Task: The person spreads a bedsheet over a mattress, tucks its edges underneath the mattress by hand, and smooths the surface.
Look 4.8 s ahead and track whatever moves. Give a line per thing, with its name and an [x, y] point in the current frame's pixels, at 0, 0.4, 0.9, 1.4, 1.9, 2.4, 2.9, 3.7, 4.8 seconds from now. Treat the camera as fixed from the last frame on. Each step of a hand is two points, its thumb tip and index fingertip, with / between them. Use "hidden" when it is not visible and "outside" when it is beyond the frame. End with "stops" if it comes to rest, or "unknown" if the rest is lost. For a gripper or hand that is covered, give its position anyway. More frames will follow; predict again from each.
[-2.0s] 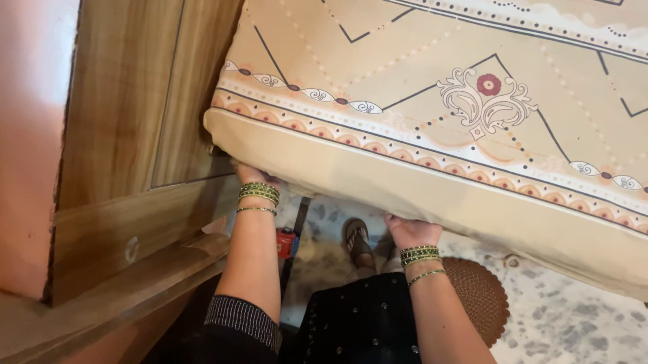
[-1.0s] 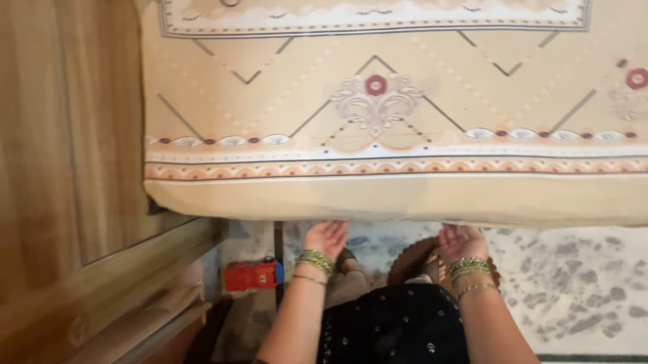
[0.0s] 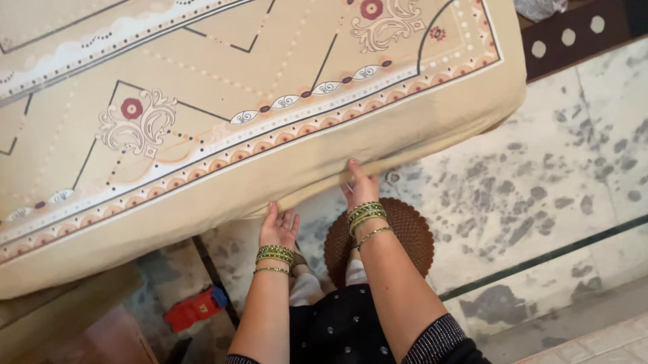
beige patterned bedsheet: [233, 106] [231, 112] [231, 114] [233, 111] [248, 108] [275, 100] [289, 76] [344, 7] outside
left hand: [272, 205]/[275, 201] [275, 212]/[283, 211] [282, 213]/[282, 223] [224, 199]/[252, 200] [224, 223]/[257, 197] [232, 201]/[254, 177] [365, 178]/[390, 190] [444, 89]/[435, 54] [539, 0]/outside
right hand: [352, 163]/[360, 160] [389, 174]/[382, 170] [389, 171]/[408, 176] [398, 143]/[384, 145] [431, 134]/[406, 116] [483, 86]/[459, 72] outside [530, 70]/[544, 60] [544, 12]/[532, 40]

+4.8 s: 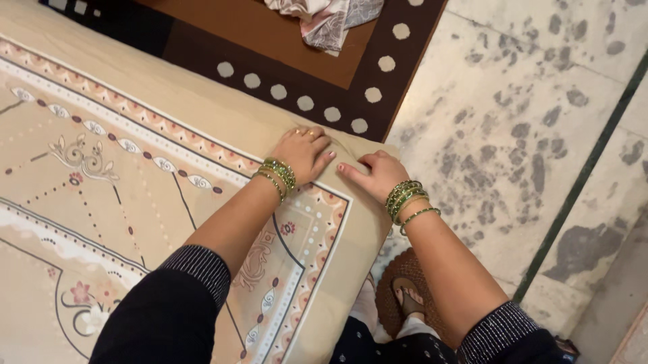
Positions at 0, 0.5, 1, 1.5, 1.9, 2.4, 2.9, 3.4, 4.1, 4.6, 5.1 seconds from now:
beige patterned bedsheet: [152, 202] [145, 184] [150, 170] [168, 196] [169, 190] [117, 202] [78, 212] [148, 262] [124, 273] [130, 260] [170, 220]
left hand: [332, 154]/[326, 143] [331, 145]/[311, 147] [318, 149]/[307, 152] [332, 138]/[320, 145] [336, 131]/[314, 146] [323, 155]/[297, 131] [325, 146]/[305, 126] [276, 135]/[235, 163] [273, 136]/[237, 165] [262, 131]/[235, 163] [242, 94]/[256, 85]
right hand: [342, 170]/[361, 165] [359, 170]/[366, 181] [386, 201]/[369, 205] [401, 211]/[407, 188] [417, 188]/[417, 187] [366, 176]/[376, 155] [330, 158]/[334, 137] [344, 24]/[333, 48] [211, 53]/[221, 70] [174, 47]/[189, 51] [133, 41]/[158, 40]

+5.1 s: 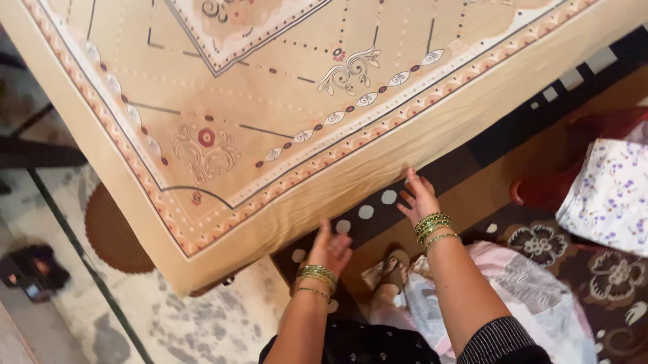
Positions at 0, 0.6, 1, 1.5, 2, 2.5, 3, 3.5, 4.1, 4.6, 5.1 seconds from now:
beige patterned bedsheet: [263, 101] [294, 120] [305, 128] [305, 123] [304, 124] [300, 123] [300, 114] [300, 112] [310, 64] outside outside
left hand: [322, 223]/[335, 229] [305, 232]/[310, 225] [315, 220]/[322, 216] [322, 220]/[327, 234] [291, 203]/[302, 205] [281, 202]/[306, 201] [280, 204]/[293, 202] [285, 208]/[320, 229] [452, 128]/[451, 140] [505, 39]/[504, 49] [526, 8]/[524, 18]
right hand: [411, 172]/[420, 177] [429, 170]/[421, 167] [438, 155]/[420, 153] [424, 165]/[431, 170] [421, 148]/[417, 149] [428, 138]/[416, 130] [435, 126]/[413, 126] [425, 117]/[420, 119] [521, 80]/[543, 72] [581, 32]/[572, 37] outside

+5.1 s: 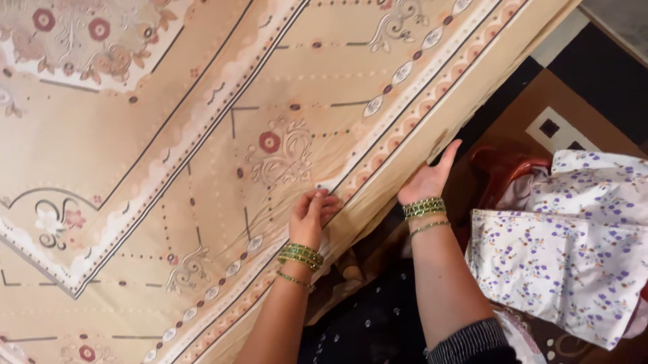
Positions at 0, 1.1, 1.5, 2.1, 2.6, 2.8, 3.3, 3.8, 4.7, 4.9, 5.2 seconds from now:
beige patterned bedsheet: [208, 147] outside outside outside outside outside outside outside outside outside outside
left hand: [318, 193]/[326, 193] outside outside outside outside outside outside outside outside outside outside
right hand: [459, 144]/[418, 129] outside outside outside outside outside outside outside outside outside outside

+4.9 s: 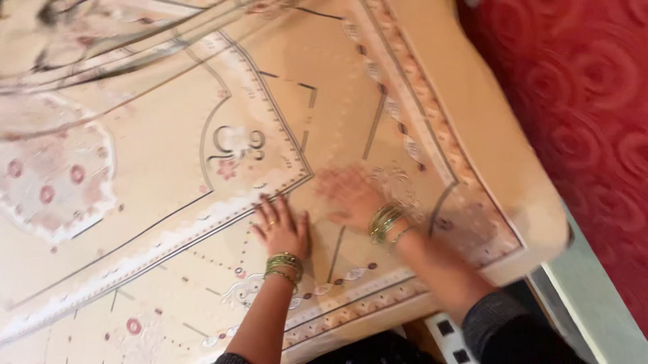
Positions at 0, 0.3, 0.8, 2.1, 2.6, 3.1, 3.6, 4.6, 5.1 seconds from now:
beige patterned bedsheet: [238, 167] [203, 183] [150, 182] [51, 162] [15, 143] [22, 150] outside [57, 62] [69, 71]
left hand: [304, 213]/[277, 193] [300, 216]/[274, 192] [168, 171]/[144, 164] [135, 70]/[106, 92] [134, 76]/[103, 95] [119, 58]/[70, 78] [111, 9]/[63, 34] [122, 6]/outside [127, 24]/[98, 17]
right hand: [327, 217]/[314, 185] [367, 122]/[373, 80] [242, 87]/[232, 50] [184, 20]/outside outside outside outside outside outside

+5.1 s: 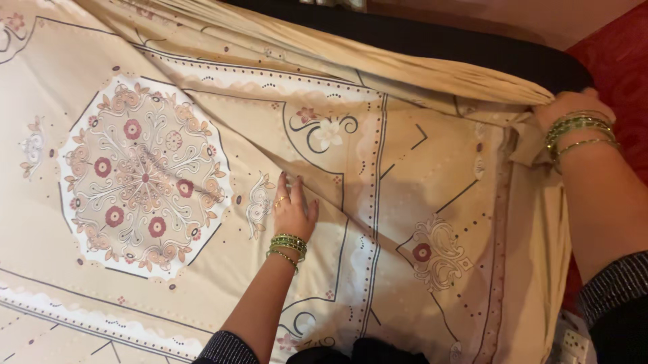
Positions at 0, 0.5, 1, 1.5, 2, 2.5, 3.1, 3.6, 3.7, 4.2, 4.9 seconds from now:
beige patterned bedsheet: [238, 187] [240, 186] [247, 186] [259, 179] [286, 157] [309, 118] [323, 110] [313, 111] [315, 109] [312, 106] [319, 85]
left hand: [316, 202]/[299, 176] [325, 191]/[307, 166] [327, 185]/[308, 160] [343, 171]/[318, 141] [408, 89]/[380, 51] [412, 80]/[377, 48] [413, 81]/[376, 48] [413, 82]/[375, 49] stops
right hand: [541, 98]/[566, 102] [549, 93]/[601, 48] [477, 105]/[490, 97] [544, 56]/[556, 51] [537, 64]/[548, 53] [518, 67]/[544, 49] [636, 31]/[611, 51] [602, 33]/[608, 34] [597, 37]/[601, 38] [591, 42]/[595, 37] [589, 43]/[598, 40]

